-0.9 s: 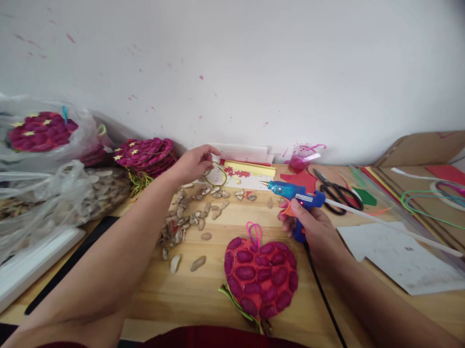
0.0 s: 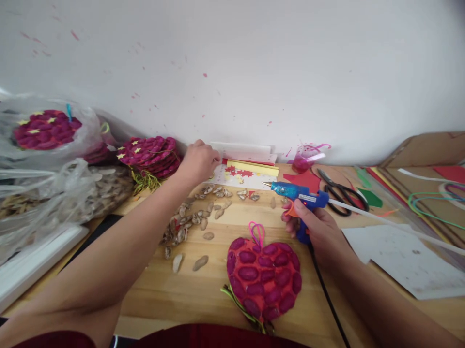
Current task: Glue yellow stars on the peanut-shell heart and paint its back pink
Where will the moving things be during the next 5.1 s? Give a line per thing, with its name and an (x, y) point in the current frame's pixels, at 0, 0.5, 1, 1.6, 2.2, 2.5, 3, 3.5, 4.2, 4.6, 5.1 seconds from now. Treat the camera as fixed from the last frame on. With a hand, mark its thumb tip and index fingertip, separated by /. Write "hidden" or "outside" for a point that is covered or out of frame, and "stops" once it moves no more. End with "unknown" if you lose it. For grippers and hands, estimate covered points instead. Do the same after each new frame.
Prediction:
blue hot glue gun: (300, 195) (301, 196) (301, 195) (300, 194) (301, 196) (302, 197) (294, 278) (275, 272) stops
yellow star: hidden hidden hidden hidden (243, 184) (246, 209) (235, 246) stops
left hand: (215, 161)/(217, 163) (223, 175)/(224, 178) (229, 176)/(229, 178) (239, 180)/(235, 186) (240, 182)/(235, 189) (243, 212)/(237, 215) (232, 250)/(230, 250) (228, 248)/(229, 248) stops
right hand: (293, 198)/(284, 209) (291, 199)/(285, 212) (291, 199)/(284, 209) (292, 199)/(287, 213) (294, 199)/(288, 211) (295, 200)/(289, 209) (286, 298)/(296, 324) (267, 293)/(271, 308) (268, 290)/(280, 314) (266, 290)/(278, 311) (265, 288)/(279, 313)

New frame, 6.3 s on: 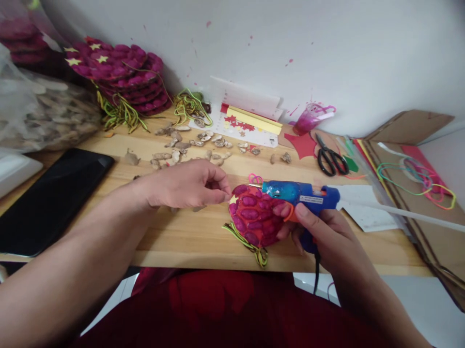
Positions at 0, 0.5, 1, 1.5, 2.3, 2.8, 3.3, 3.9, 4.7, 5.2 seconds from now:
blue hot glue gun: (302, 196) (303, 196) (302, 195) (303, 196) (302, 197) (303, 197) (303, 197) (301, 196) (325, 167) (325, 168)
left hand: (226, 202)/(225, 204) (227, 201)/(226, 202) (229, 194)/(226, 196) (230, 193)/(227, 192) (231, 195)/(226, 196) (236, 191)/(224, 192) (238, 195)/(227, 193) (239, 194)/(227, 193) (215, 131)/(216, 136) (220, 121)/(221, 125)
right hand: (292, 204)/(280, 216) (293, 204)/(278, 215) (292, 205)/(276, 214) (291, 205)/(277, 216) (292, 204)/(276, 215) (293, 205)/(276, 216) (292, 206)/(276, 215) (292, 205)/(275, 215) (322, 173)/(301, 185) (325, 173)/(304, 186)

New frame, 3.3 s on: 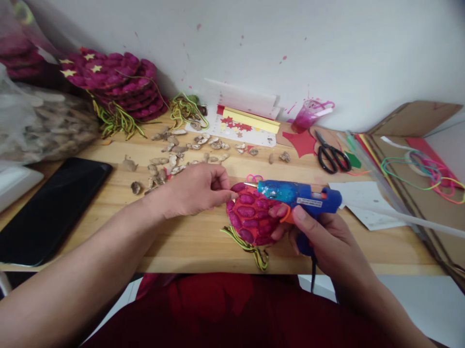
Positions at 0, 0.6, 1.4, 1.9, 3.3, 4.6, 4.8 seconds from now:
blue hot glue gun: (301, 197) (299, 197) (324, 166) (324, 167) (318, 169) stops
left hand: (236, 197)/(224, 195) (237, 197)/(225, 195) (209, 134)/(211, 138) (217, 123)/(217, 127) (221, 126)/(219, 130) (219, 130)/(214, 136) (217, 129)/(212, 136)
right hand: (290, 207)/(275, 217) (289, 207)/(274, 216) (320, 172)/(300, 185) (323, 171)/(303, 185) (314, 177)/(298, 188) (315, 177)/(301, 190) (314, 177)/(301, 191)

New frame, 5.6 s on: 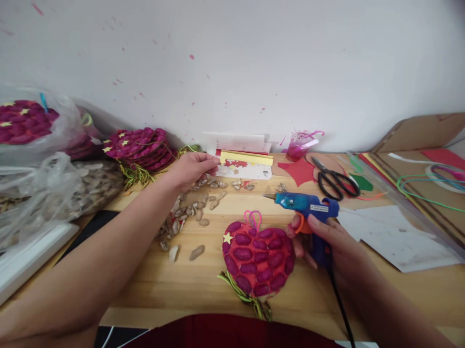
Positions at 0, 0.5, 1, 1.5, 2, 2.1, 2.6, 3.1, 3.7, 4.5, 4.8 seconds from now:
blue hot glue gun: (309, 205) (316, 176) (293, 179) (281, 184) (290, 177) (291, 175) (291, 177) (310, 249) (300, 263) stops
yellow star: hidden (254, 190) (266, 220) (266, 223) (265, 210) (260, 204) (250, 200) (236, 217) (241, 228) stops
left hand: (223, 162)/(217, 167) (254, 194)/(245, 198) (269, 223)/(258, 228) (270, 228)/(261, 233) (265, 214)/(257, 216) (260, 206)/(253, 210) (248, 201)/(243, 206) (231, 219)/(227, 223) (237, 231)/(236, 232) stops
right hand: (304, 214)/(296, 226) (288, 196)/(289, 191) (274, 208)/(274, 198) (268, 217)/(267, 204) (270, 204)/(272, 194) (271, 200)/(274, 191) (276, 193)/(280, 191) (302, 272)/(304, 280) (291, 283)/(319, 322) (293, 282)/(318, 321) (289, 280)/(313, 318)

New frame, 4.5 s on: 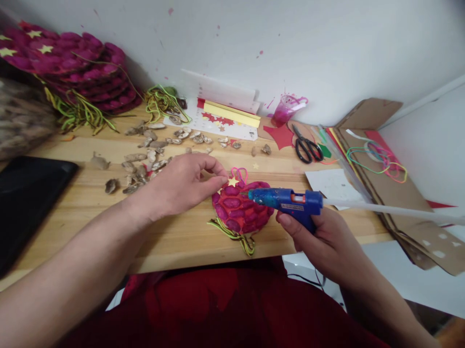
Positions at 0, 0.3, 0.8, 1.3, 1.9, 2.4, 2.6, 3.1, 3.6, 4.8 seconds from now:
blue hot glue gun: (287, 201) (285, 200) (283, 200) (292, 203) (291, 204) (291, 205) (290, 205) (300, 198) (305, 176) (296, 180)
yellow star: (232, 181) (233, 181) (233, 182) (233, 181) (234, 182) (233, 183) (233, 183) (233, 182) (243, 194) (245, 195)
left hand: (229, 180)/(225, 184) (228, 180)/(225, 184) (227, 182)/(225, 184) (227, 181)/(225, 183) (228, 181)/(224, 184) (226, 183)/(225, 185) (226, 183)/(225, 184) (226, 182)/(225, 183) (239, 189)/(234, 195) (242, 190)/(235, 196)
right hand: (281, 215)/(295, 239) (277, 214)/(291, 238) (275, 214)/(285, 235) (283, 218)/(300, 243) (282, 219)/(285, 233) (281, 221)/(275, 222) (281, 220)/(275, 221) (293, 211)/(290, 230) (304, 180)/(283, 193) (291, 185)/(276, 200)

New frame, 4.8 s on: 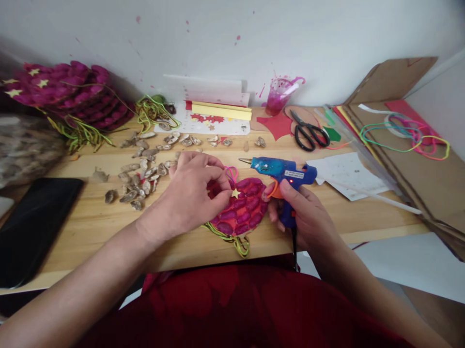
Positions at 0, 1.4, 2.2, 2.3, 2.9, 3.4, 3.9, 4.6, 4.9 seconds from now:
blue hot glue gun: (286, 172) (289, 171) (314, 163) (313, 162) (311, 164) (304, 179) (262, 218) (253, 218) (253, 217)
yellow star: hidden hidden hidden hidden hidden (215, 168) (200, 197) (203, 203) (204, 204)
left hand: (230, 189)/(224, 195) (215, 202)/(238, 197) (247, 159)/(241, 162) (249, 159)/(239, 164) (247, 153)/(240, 161) (209, 171)/(208, 175) (195, 200)/(198, 205) (196, 206)/(202, 210) (197, 206)/(203, 208)
right hand: (279, 178)/(267, 197) (284, 177)/(270, 195) (314, 169)/(292, 184) (312, 169)/(290, 184) (309, 170)/(289, 185) (293, 193)/(283, 214) (252, 241)/(269, 264) (244, 238)/(261, 261) (243, 238)/(260, 259)

